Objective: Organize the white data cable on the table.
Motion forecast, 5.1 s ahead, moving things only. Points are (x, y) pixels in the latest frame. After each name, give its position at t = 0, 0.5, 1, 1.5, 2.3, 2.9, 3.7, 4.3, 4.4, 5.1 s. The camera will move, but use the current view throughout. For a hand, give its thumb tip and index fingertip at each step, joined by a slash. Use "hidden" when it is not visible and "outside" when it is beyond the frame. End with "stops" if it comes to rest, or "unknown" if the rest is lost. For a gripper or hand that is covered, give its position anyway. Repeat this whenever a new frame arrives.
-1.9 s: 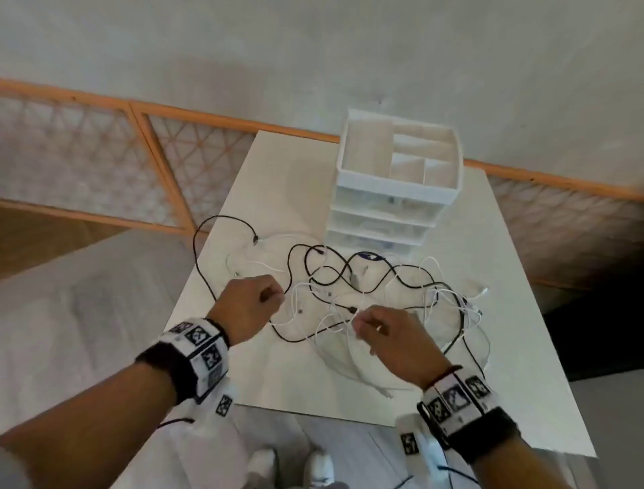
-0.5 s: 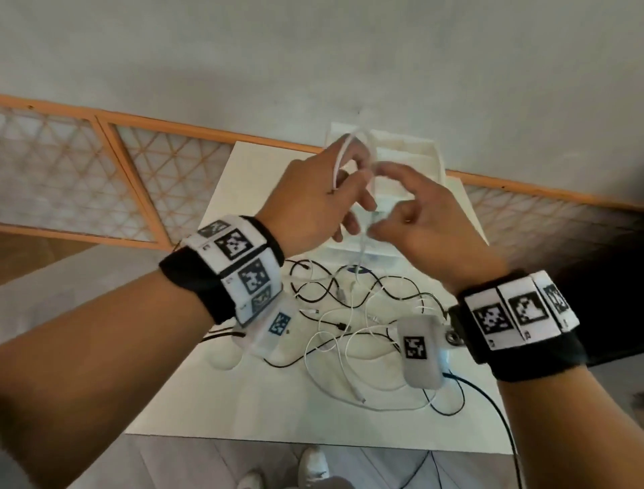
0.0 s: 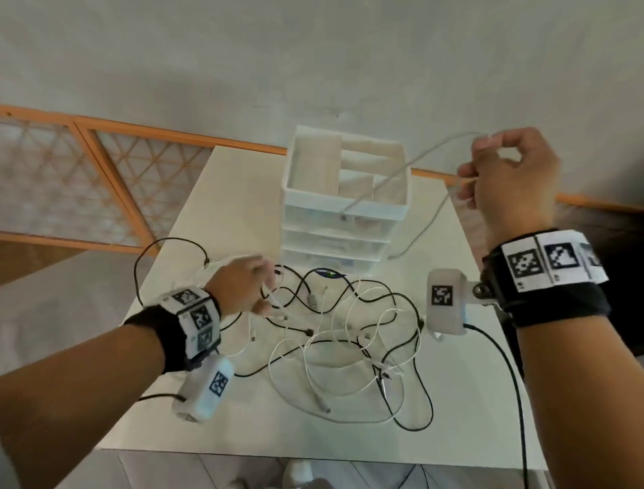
white data cable: (413, 163) (385, 193) (394, 153) (361, 265) (378, 199) (349, 166) (375, 217) (376, 225) (369, 230) (349, 253)
left hand: (273, 264)/(273, 284) (322, 227)/(312, 243) (270, 240)/(269, 267) (339, 252)/(348, 276) (336, 262)/(330, 282) (302, 208)/(319, 223) (270, 260)/(271, 278) (237, 257)/(237, 282) (249, 245)/(244, 274) (284, 255)/(254, 285)
right hand: (483, 139)/(486, 140) (423, 145)/(416, 177) (479, 129)/(483, 115) (346, 300)/(342, 280) (417, 142)/(407, 142) (363, 146)/(349, 129) (429, 139)/(430, 133) (475, 189)/(475, 166) (454, 212)/(456, 195) (401, 239)/(409, 248)

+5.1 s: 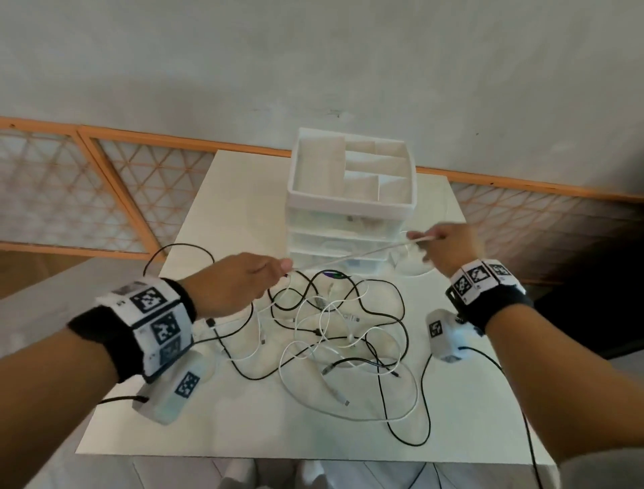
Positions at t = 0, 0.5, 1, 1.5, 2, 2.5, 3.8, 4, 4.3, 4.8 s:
white data cable: (357, 254) (364, 279) (335, 260) (392, 259) (333, 180) (322, 218) (425, 137) (437, 167) (417, 130) (400, 158)
thick white data cable: (337, 413) (303, 400) (337, 315) (322, 314) (333, 180) (336, 211) hidden hidden hidden hidden
left hand: (294, 259)/(265, 289) (277, 299)/(272, 316) (270, 281)/(273, 300) (294, 270)/(301, 290) (282, 174)/(271, 209) (239, 174)/(246, 199) (346, 236)/(356, 259) (332, 250)/(331, 283) (360, 175)/(365, 213) (305, 229)/(307, 246)
right hand: (408, 238)/(416, 247) (319, 374)/(325, 371) (367, 271)/(367, 260) (319, 292)/(326, 278) (381, 255)/(389, 276) (388, 253)/(393, 268) outside outside/(519, 18) (478, 143)/(454, 172) (491, 102)/(488, 83)

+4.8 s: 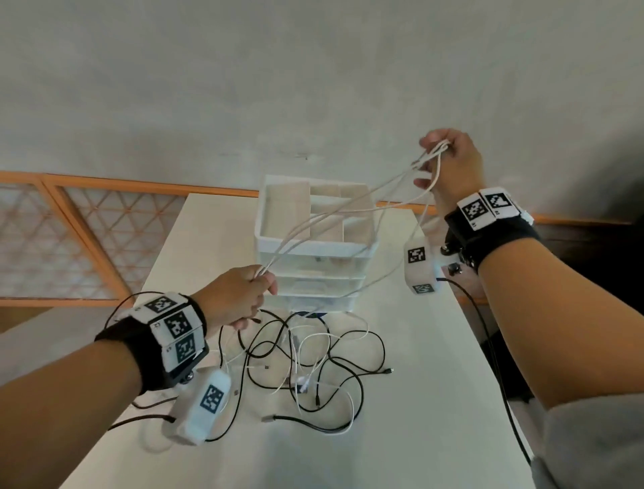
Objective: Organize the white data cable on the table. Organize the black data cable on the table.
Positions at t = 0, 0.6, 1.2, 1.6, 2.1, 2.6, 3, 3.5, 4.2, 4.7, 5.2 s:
white data cable: (357, 205) (336, 216) (372, 211) (377, 246) (324, 287) (325, 333) (304, 343) (308, 318) (344, 313) (341, 312) (340, 309)
thick black data cable: (352, 408) (352, 408) (352, 408) (352, 408) (352, 408) (352, 408) (306, 379) (314, 256) (367, 201) (367, 285) (357, 275)
left hand: (271, 276)/(273, 292) (232, 238)/(239, 259) (272, 287)/(257, 310) (269, 287)/(266, 308) (313, 280)/(295, 306) (241, 344)/(233, 368) (224, 336)/(217, 359) (271, 300)/(276, 317) (322, 254)/(326, 270) (288, 293)/(284, 305) (282, 284)/(282, 294)
right hand: (432, 153)/(428, 139) (419, 195)/(425, 220) (440, 104)/(431, 112) (428, 153)/(422, 150) (326, 301)/(327, 269) (358, 343)/(368, 296) (295, 387)/(301, 395) (346, 215)/(330, 221) (361, 254)/(348, 275) (436, 225)/(421, 229) (413, 201)/(415, 212)

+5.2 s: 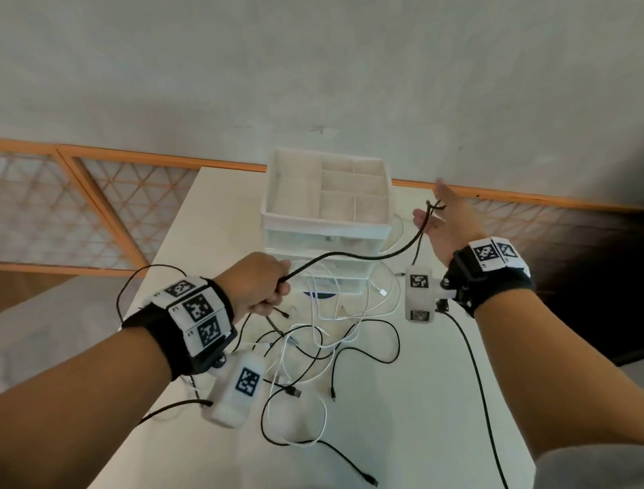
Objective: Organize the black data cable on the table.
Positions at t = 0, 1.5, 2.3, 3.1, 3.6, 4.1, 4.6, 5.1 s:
white data cable: (347, 292) (331, 280) (351, 254) (348, 224) (345, 244) (356, 257) (347, 304) (312, 322)
thick black data cable: (367, 257) (334, 247) (348, 230) (330, 259) (349, 224) (352, 206) (324, 304) (323, 293)
left hand: (287, 263)/(286, 273) (323, 223)/(317, 249) (280, 214)/(258, 239) (297, 211)/(300, 240) (322, 205)/(328, 220) (268, 296)/(252, 312) (300, 297)/(287, 308) (232, 348)/(227, 359)
right hand: (433, 179)/(435, 191) (309, 256)/(326, 263) (428, 257)/(425, 254) (362, 288)/(345, 225) (324, 277)/(333, 279) (429, 211)/(438, 186) (300, 332)/(312, 326) (354, 325)/(371, 282)

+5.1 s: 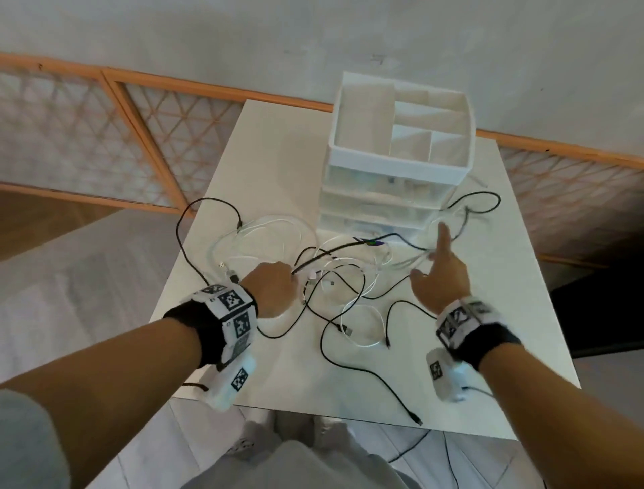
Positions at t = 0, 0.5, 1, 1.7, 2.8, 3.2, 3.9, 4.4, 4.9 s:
white data cable: (372, 265) (378, 276) (372, 246) (386, 197) (428, 233) (430, 255) (413, 220) (408, 257) (377, 264)
thick black data cable: (377, 239) (368, 238) (351, 219) (368, 200) (399, 226) (395, 226) (414, 212) (408, 254) (372, 258)
thin black data cable: (342, 365) (330, 336) (372, 251) (388, 267) (443, 149) (428, 192) (413, 216) (407, 256) (372, 258)
left hand: (292, 282)/(287, 292) (309, 253)/(302, 271) (296, 233)/(296, 251) (336, 192)/(337, 197) (385, 188)/(378, 207) (361, 218)/(357, 242) (364, 191)/(356, 228) (362, 251)/(332, 272) (355, 261)/(317, 270)
right hand: (410, 273)/(433, 231) (335, 327)/(335, 311) (408, 234)/(401, 235) (422, 232)/(402, 224) (488, 135)/(481, 127) (518, 143)/(503, 142) (456, 215)/(467, 227) (456, 259)/(455, 240) (398, 274)/(410, 282)

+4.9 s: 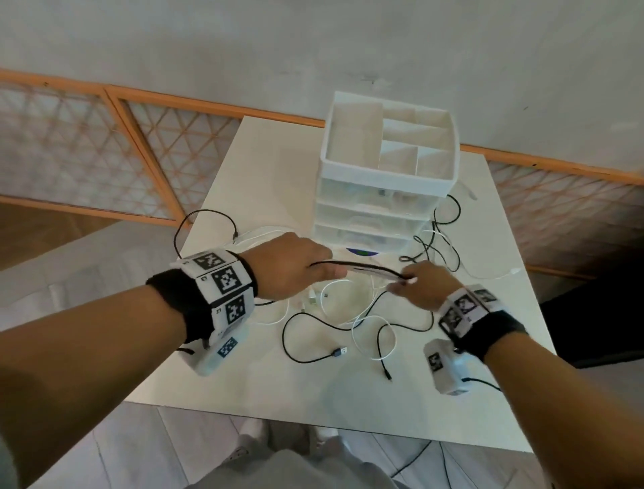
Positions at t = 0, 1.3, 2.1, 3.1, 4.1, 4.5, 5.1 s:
white data cable: (367, 272) (367, 265) (402, 260) (376, 258) (397, 263) (384, 260) (404, 261)
thick black data cable: (362, 266) (343, 225) (372, 226) (373, 260) (367, 242) (350, 231) (365, 231)
thin black data cable: (362, 267) (351, 278) (358, 273) (373, 262) (417, 280) (384, 278) (407, 285)
thin black USB cable: (347, 325) (364, 301) (431, 172) (378, 261) (322, 279) (328, 261) (367, 262)
left hand: (344, 269)/(307, 277) (316, 246)/(316, 265) (334, 218)/(308, 239) (345, 224)/(334, 254) (284, 290)/(279, 302) (295, 251)/(285, 266) (328, 248)/(333, 256)
right hand: (389, 283)/(401, 290) (371, 241)/(371, 258) (516, 150)/(506, 151) (393, 290)/(406, 299) (336, 291)/(335, 272) (310, 293)/(312, 295) (312, 287)/(313, 291)

